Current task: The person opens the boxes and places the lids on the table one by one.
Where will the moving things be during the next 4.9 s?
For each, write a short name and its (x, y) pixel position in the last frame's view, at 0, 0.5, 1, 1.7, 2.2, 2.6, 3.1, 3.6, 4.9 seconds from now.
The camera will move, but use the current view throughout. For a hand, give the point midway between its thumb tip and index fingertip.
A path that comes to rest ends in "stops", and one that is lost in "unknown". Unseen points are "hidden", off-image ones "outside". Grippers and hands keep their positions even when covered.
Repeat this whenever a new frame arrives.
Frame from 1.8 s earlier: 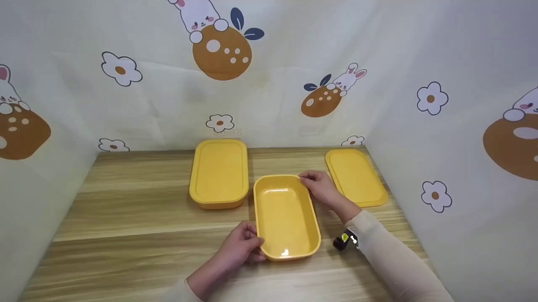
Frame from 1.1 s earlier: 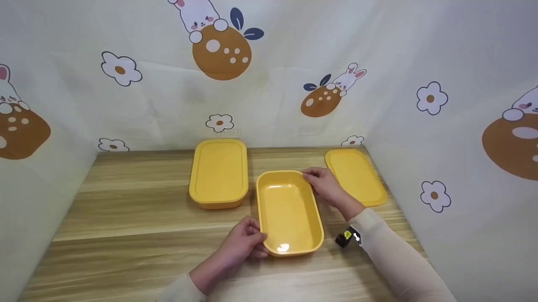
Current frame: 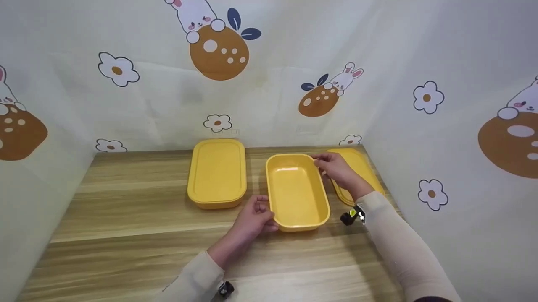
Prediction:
yellow plastic box: (297, 192) (300, 186) (305, 179) (309, 175) stops
left hand: (268, 210) (272, 202) (277, 193) (282, 188) (286, 186) (288, 185) (288, 186) (287, 189) (223, 195)
right hand: (308, 163) (312, 160) (315, 155) (321, 153) (323, 152) (324, 152) (325, 153) (328, 152) (284, 185)

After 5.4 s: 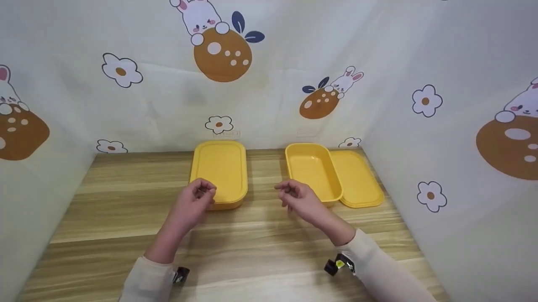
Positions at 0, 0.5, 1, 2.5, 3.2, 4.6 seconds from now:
left hand: (212, 192) (198, 178) (192, 169) (195, 150) (195, 150) (199, 155)
right hand: (273, 195) (262, 193) (258, 188) (243, 185) (240, 188) (247, 191)

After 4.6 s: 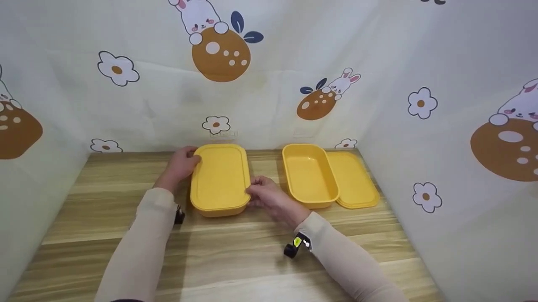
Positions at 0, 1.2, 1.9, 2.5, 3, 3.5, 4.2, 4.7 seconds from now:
yellow plastic box: (221, 186) (241, 203) (248, 208) (256, 213) stops
yellow plastic lid: (221, 177) (241, 195) (248, 201) (256, 206) stops
left hand: (196, 155) (215, 169) (220, 174) (229, 179) stops
right hand: (244, 191) (266, 211) (274, 216) (281, 223) (282, 225) (282, 226) (280, 219) (268, 221)

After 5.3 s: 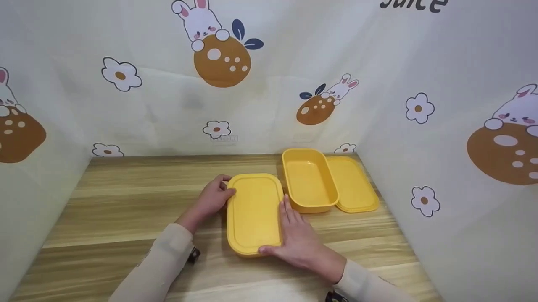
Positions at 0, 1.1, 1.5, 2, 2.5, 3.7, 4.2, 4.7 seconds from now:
left hand: (231, 187) (236, 180) (238, 180) (238, 181) (239, 180) (236, 184) stops

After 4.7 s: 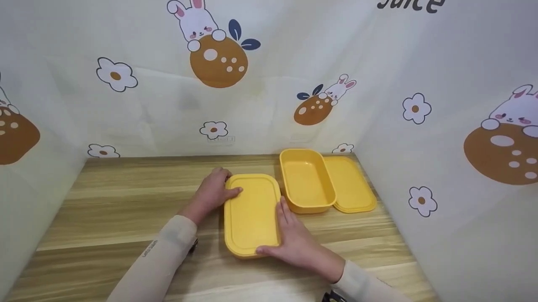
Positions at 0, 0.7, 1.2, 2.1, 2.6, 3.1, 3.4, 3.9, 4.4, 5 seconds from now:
yellow plastic lid: (253, 214) (253, 214) (253, 213) (252, 213) (253, 214) (253, 213) (253, 212) (253, 211) (251, 208) (242, 206)
left hand: (234, 187) (234, 186) (234, 185) (231, 185) (232, 186) (231, 186) (230, 185) (229, 183) (227, 178) (216, 176)

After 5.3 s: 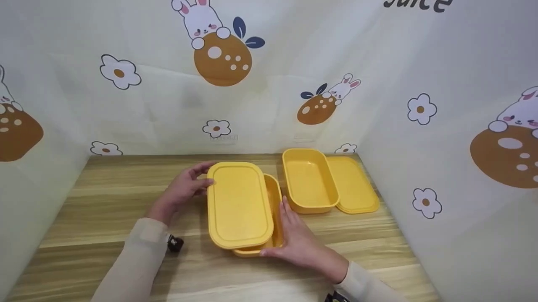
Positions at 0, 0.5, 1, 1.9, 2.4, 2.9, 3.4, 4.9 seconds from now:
yellow plastic lid: (240, 205) (232, 204) (222, 201) (199, 195) (186, 190) (171, 187) (162, 188) (140, 185)
left hand: (214, 175) (205, 174) (196, 171) (169, 163) (154, 159) (138, 157) (131, 155) (123, 144)

